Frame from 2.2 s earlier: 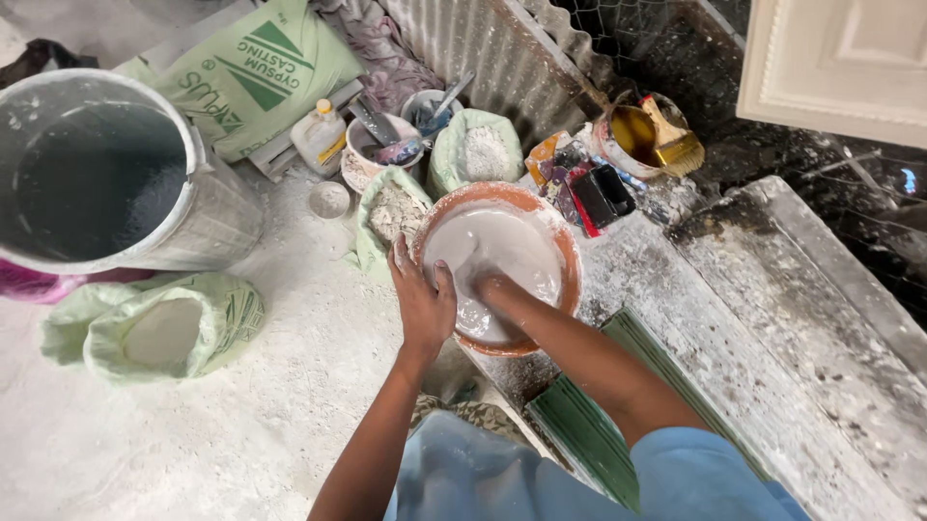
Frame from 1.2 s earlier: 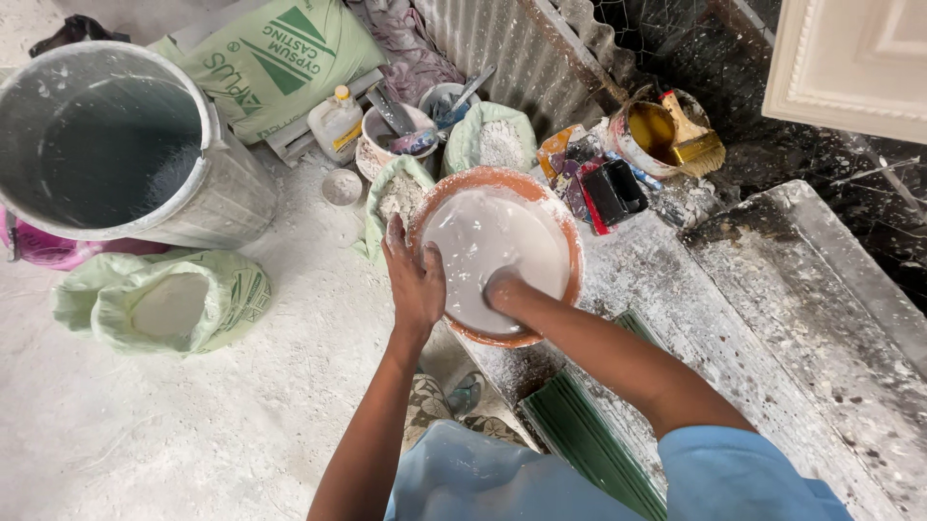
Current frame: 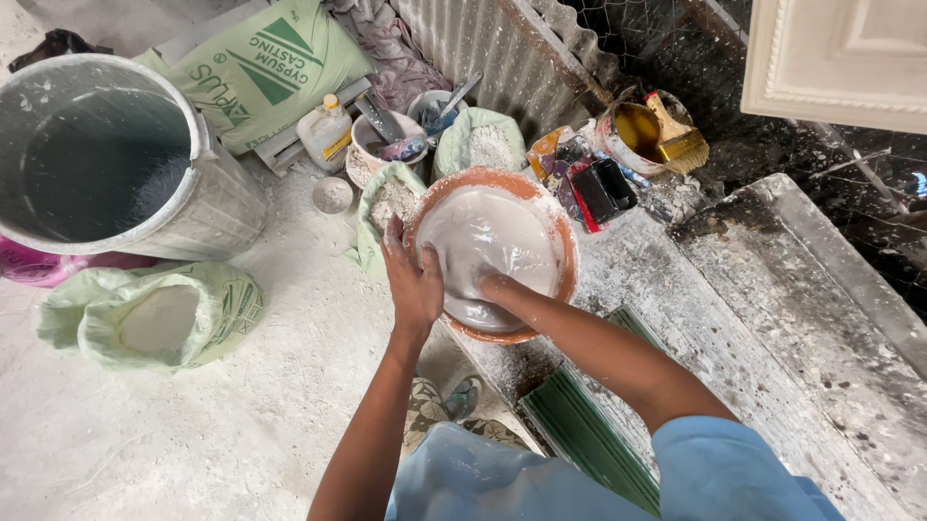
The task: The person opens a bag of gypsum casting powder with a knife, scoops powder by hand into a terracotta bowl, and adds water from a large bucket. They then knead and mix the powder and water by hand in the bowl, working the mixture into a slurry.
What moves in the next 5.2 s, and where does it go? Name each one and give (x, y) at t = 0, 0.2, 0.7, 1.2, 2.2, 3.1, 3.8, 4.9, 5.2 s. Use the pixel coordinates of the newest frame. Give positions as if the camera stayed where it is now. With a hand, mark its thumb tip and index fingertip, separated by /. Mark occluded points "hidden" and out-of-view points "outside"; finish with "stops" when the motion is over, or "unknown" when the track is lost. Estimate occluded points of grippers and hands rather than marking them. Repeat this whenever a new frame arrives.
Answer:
right hand: (442, 267)/(446, 272) (454, 287)/(459, 292) (446, 277)/(452, 281) (474, 291)/(479, 295) (459, 282)/(459, 283) (481, 264)/(478, 260) (454, 290)/(447, 285) (490, 284)/(491, 282) (485, 292)/(486, 290)

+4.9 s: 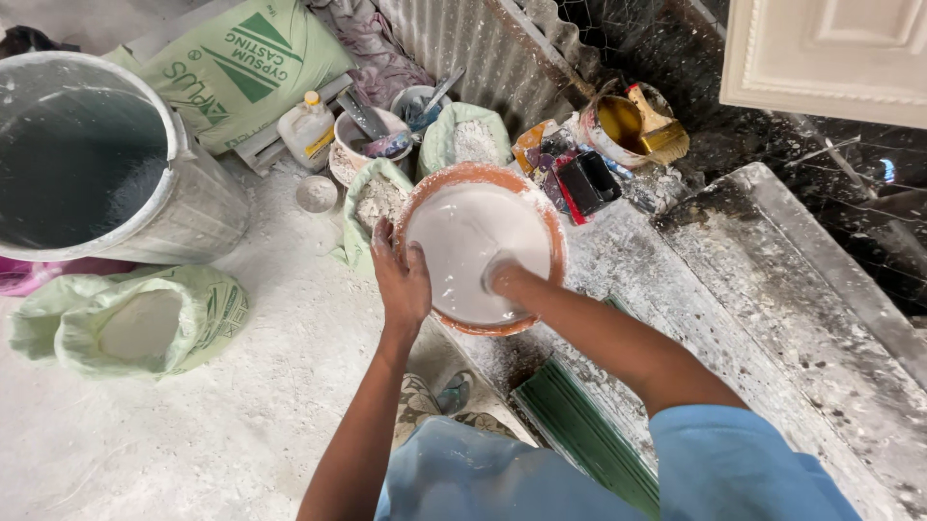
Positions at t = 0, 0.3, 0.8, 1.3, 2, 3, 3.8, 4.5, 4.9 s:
left hand: (412, 245)/(381, 219) (417, 246)/(385, 219) (426, 250)/(394, 219) (431, 248)/(398, 221) (434, 252)/(402, 223) stops
right hand: (478, 279)/(479, 277) (473, 287)/(474, 285) (459, 293)/(462, 292) (459, 269)/(463, 267) (485, 275)/(490, 274) (484, 275)/(491, 273) (464, 281)/(473, 279) (470, 317)/(478, 311) (503, 316)/(508, 314)

